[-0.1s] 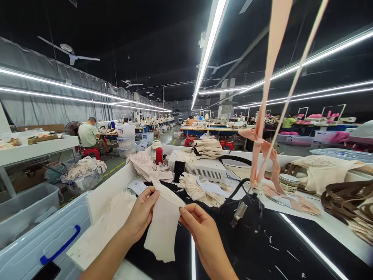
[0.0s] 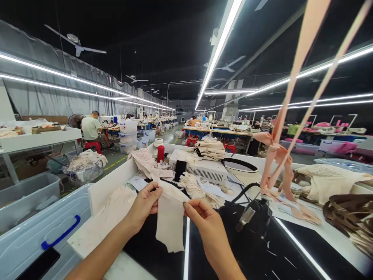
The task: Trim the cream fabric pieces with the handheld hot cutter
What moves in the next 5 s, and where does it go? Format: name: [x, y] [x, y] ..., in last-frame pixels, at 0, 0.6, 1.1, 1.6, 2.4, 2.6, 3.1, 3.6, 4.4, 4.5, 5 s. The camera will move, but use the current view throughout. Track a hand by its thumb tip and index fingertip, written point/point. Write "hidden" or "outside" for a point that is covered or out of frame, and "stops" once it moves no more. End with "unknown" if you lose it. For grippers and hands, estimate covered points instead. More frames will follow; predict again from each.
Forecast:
single cream fabric piece: [171, 216] [174, 214] [165, 251] [162, 254] [162, 257] [162, 257] [160, 258] [158, 255] [163, 252] stops
left hand: [166, 189]/[163, 190] [168, 188]/[165, 190] [164, 208]/[162, 212] [159, 211]/[156, 215] [158, 213]/[154, 217] [157, 214]/[153, 218] [158, 218]/[163, 222] [160, 223]/[168, 222] [163, 221]/[169, 223] stops
right hand: [183, 201]/[186, 209] [189, 197]/[195, 203] [174, 218]/[175, 224] [169, 222]/[171, 222] [170, 217]/[172, 220] [170, 217]/[172, 220] [169, 216]/[171, 219] [167, 216]/[170, 216] outside outside outside

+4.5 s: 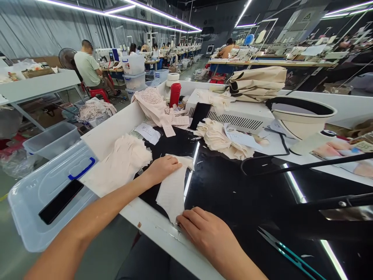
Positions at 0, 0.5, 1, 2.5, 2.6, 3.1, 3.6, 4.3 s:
single cream fabric piece: [173, 191] [173, 190] [174, 191] [167, 188] [166, 187] [165, 186] [165, 187] [167, 189]
left hand: [174, 166]/[180, 168] [175, 166]/[180, 167] [175, 166]/[180, 167] [164, 164]/[176, 165] [163, 163]/[176, 164] [160, 162]/[173, 163] [161, 162]/[173, 164] [164, 163]/[175, 164]
right hand: [185, 217]/[178, 219] [186, 218]/[180, 219] [190, 219]/[183, 223] [187, 171]/[185, 169] [185, 170]/[186, 168] [182, 169]/[183, 167] stops

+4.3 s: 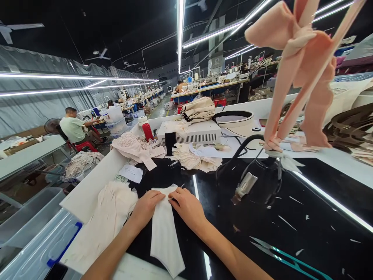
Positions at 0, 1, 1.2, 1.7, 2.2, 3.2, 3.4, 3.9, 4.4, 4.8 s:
single cream fabric piece: [165, 230] [168, 229] [169, 229] [170, 229] [170, 230] [173, 233] [174, 233] [174, 234] [172, 234] [170, 234]
left hand: [155, 199]/[165, 197] [152, 196]/[156, 193] [154, 198]/[158, 196] [154, 198]/[159, 195] [155, 197]/[160, 195] [154, 203]/[161, 201] [154, 204]/[162, 202] [152, 201]/[164, 197] [154, 206]/[164, 203] [155, 206]/[164, 202]
right hand: [169, 200]/[171, 199] [173, 198]/[172, 202] [174, 198]/[173, 203] [174, 198]/[172, 202] [174, 197]/[172, 203] [175, 198]/[171, 197] [172, 200]/[169, 199] [171, 201]/[170, 200] [170, 201]/[168, 200] [164, 239]/[157, 230]

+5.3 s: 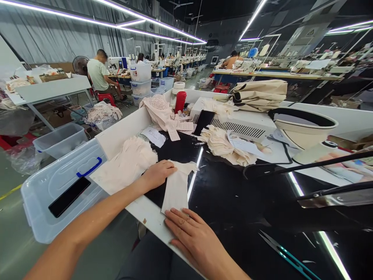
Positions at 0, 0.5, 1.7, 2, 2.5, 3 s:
left hand: [167, 170]/[177, 171] [167, 170]/[176, 170] [164, 170]/[175, 171] [164, 171]/[176, 172] [158, 165]/[171, 164] [161, 163]/[168, 164]
right hand: [170, 238]/[163, 221] [174, 224]/[167, 206] [201, 209]/[191, 201] [196, 171]/[189, 169] [179, 164]/[179, 163] [182, 161]/[178, 167]

